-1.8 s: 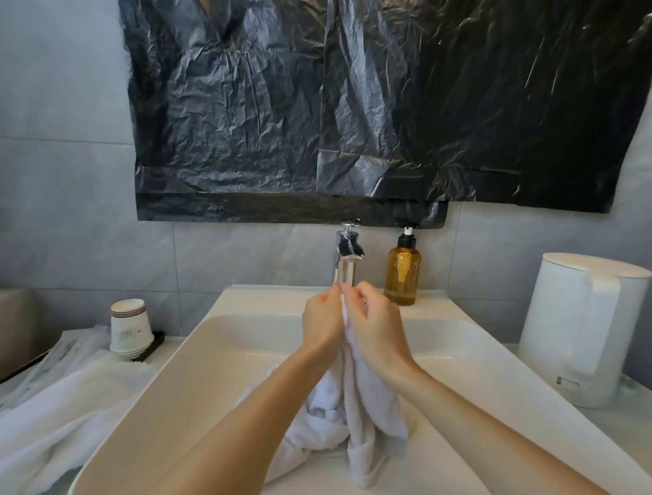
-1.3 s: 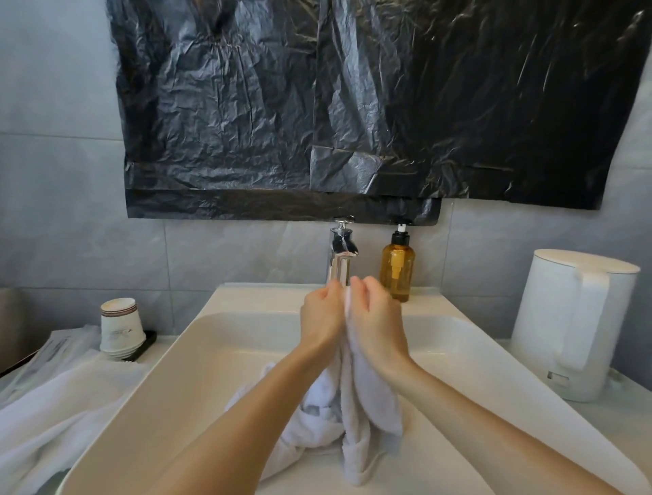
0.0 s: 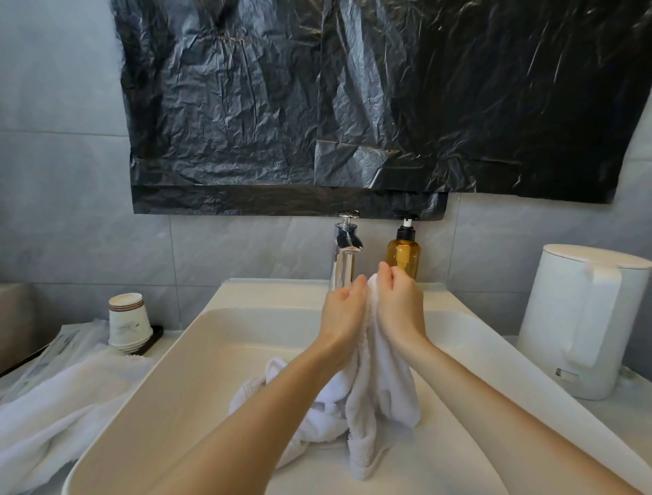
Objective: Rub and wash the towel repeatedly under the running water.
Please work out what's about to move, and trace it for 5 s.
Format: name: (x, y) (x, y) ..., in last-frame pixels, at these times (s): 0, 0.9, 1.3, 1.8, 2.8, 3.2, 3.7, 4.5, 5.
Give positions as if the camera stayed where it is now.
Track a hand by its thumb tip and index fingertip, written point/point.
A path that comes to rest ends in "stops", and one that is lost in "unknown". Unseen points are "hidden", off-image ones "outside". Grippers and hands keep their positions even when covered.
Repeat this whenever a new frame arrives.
left hand: (362, 279)/(377, 300) (334, 275)/(354, 300) (348, 278)/(368, 302) (348, 282)/(362, 303) (347, 275)/(364, 300) (339, 272)/(355, 298) (372, 278)/(374, 286) (347, 287)/(363, 307) (347, 277)/(366, 293)
right hand: (382, 261)/(376, 288) (356, 275)/(356, 302) (374, 259)/(368, 286) (363, 267)/(362, 295) (364, 264)/(362, 291) (347, 277)/(354, 305) (377, 254)/(398, 288) (349, 277)/(355, 301) (369, 268)/(362, 288)

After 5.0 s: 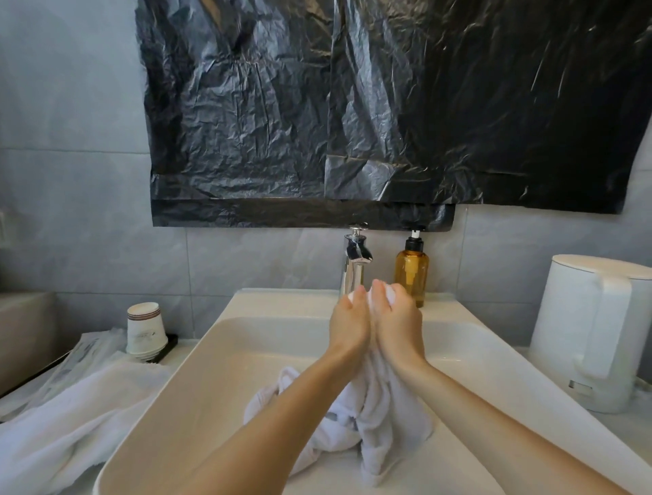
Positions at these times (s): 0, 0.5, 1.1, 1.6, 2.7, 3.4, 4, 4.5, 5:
white towel: (365, 400) (365, 398) (368, 395) (361, 398) (350, 400) (367, 394) (361, 398) (367, 397) (367, 388)
left hand: (358, 287)/(376, 303) (367, 288)/(385, 304) (366, 294)/(383, 309) (358, 288)/(377, 304) (337, 284)/(351, 305) (359, 284)/(376, 304) (353, 284)/(372, 306) (360, 287)/(380, 307) (369, 273)/(382, 307)
right hand: (378, 278)/(373, 298) (384, 273)/(379, 288) (379, 278)/(374, 292) (371, 279)/(364, 301) (341, 293)/(346, 312) (377, 275)/(379, 292) (368, 278)/(370, 295) (382, 277)/(380, 295) (417, 283)/(426, 298)

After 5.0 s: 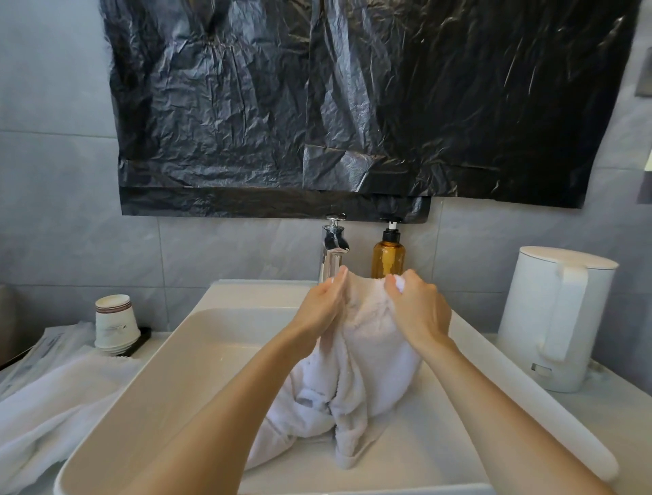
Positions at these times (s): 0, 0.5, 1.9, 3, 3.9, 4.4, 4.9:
left hand: (345, 263)/(358, 297) (338, 276)/(355, 299) (325, 275)/(347, 293) (328, 277)/(349, 299) (330, 277)/(356, 295) (325, 279)/(347, 296) (325, 271)/(345, 290)
right hand: (392, 273)/(401, 287) (346, 279)/(369, 298) (348, 266)/(348, 290) (342, 271)/(343, 289) (352, 264)/(353, 284) (341, 273)/(346, 294) (345, 288)/(357, 306)

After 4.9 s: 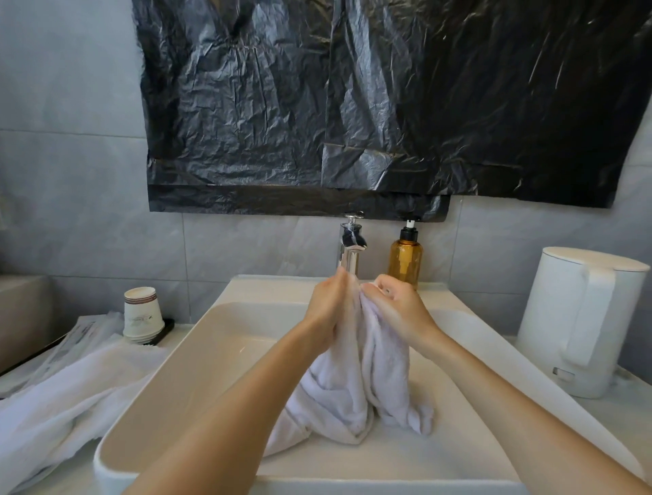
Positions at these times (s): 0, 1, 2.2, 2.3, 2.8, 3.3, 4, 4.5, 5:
white towel: (351, 374) (373, 357) (357, 380) (349, 384) (357, 382) (354, 381) stops
left hand: (344, 268)/(364, 288) (347, 294)/(352, 313) (342, 271)/(360, 293) (331, 277)/(345, 296) (339, 273)/(360, 291) (331, 270)/(355, 289) (326, 266)/(350, 289) (333, 263)/(355, 283) (329, 266)/(350, 286)
right hand: (364, 286)/(376, 303) (472, 235)/(453, 257) (363, 260)/(356, 282) (346, 273)/(342, 294) (361, 262)/(350, 288) (357, 261)/(350, 288) (338, 277)/(329, 299) (351, 266)/(342, 284) (356, 264)/(345, 285)

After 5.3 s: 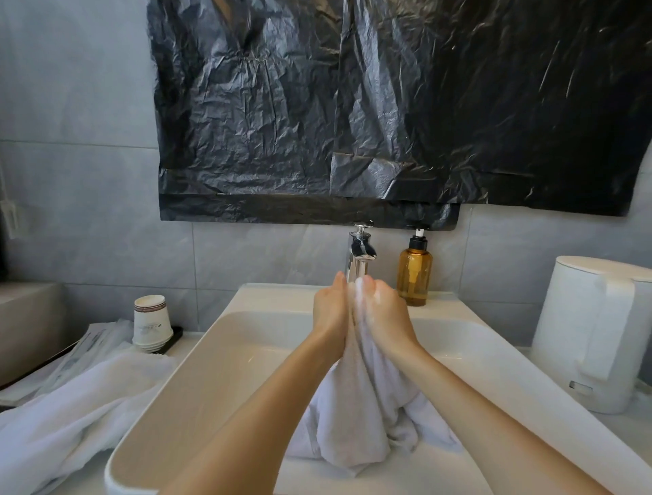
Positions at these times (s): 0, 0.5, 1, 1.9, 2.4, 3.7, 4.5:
white towel: (362, 392) (364, 395) (359, 390) (379, 377) (359, 387) (362, 392) (366, 389)
left hand: (338, 277)/(358, 298) (347, 273)/(366, 298) (346, 275)/(366, 297) (371, 327)/(357, 331) (358, 287)/(370, 305) (354, 285)/(364, 306) (359, 288)/(368, 304)
right hand: (364, 275)/(354, 296) (365, 270)/(360, 296) (369, 269)/(359, 295) (425, 251)/(438, 284) (364, 279)/(358, 297) (358, 287)/(360, 310) (372, 280)/(363, 300)

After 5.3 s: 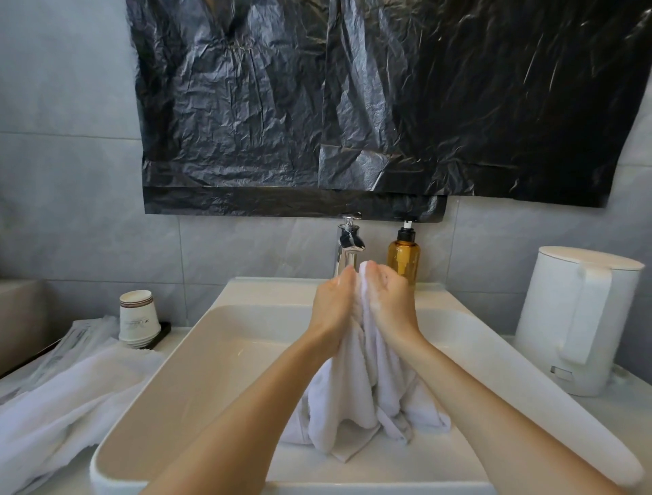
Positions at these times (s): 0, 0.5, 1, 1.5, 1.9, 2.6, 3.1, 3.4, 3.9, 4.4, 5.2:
white towel: (359, 374) (359, 374) (350, 374) (350, 376) (372, 357) (361, 368) (347, 375) (351, 376) (346, 376) (355, 377) (348, 379)
left hand: (351, 269)/(366, 290) (350, 272)/(364, 292) (339, 261)/(350, 283) (352, 260)/(360, 291) (381, 291)/(383, 313) (351, 278)/(365, 291) (324, 272)/(335, 293) (333, 269)/(351, 293) (334, 278)/(350, 296) (348, 278)/(363, 297) (337, 280)/(353, 298)
right hand: (367, 263)/(367, 292) (368, 265)/(375, 288) (352, 274)/(368, 299) (343, 280)/(370, 299) (438, 230)/(433, 254) (370, 263)/(374, 286) (343, 278)/(345, 301) (350, 277)/(348, 297) (345, 280)/(352, 303) (366, 272)/(367, 296) (347, 283)/(354, 304)

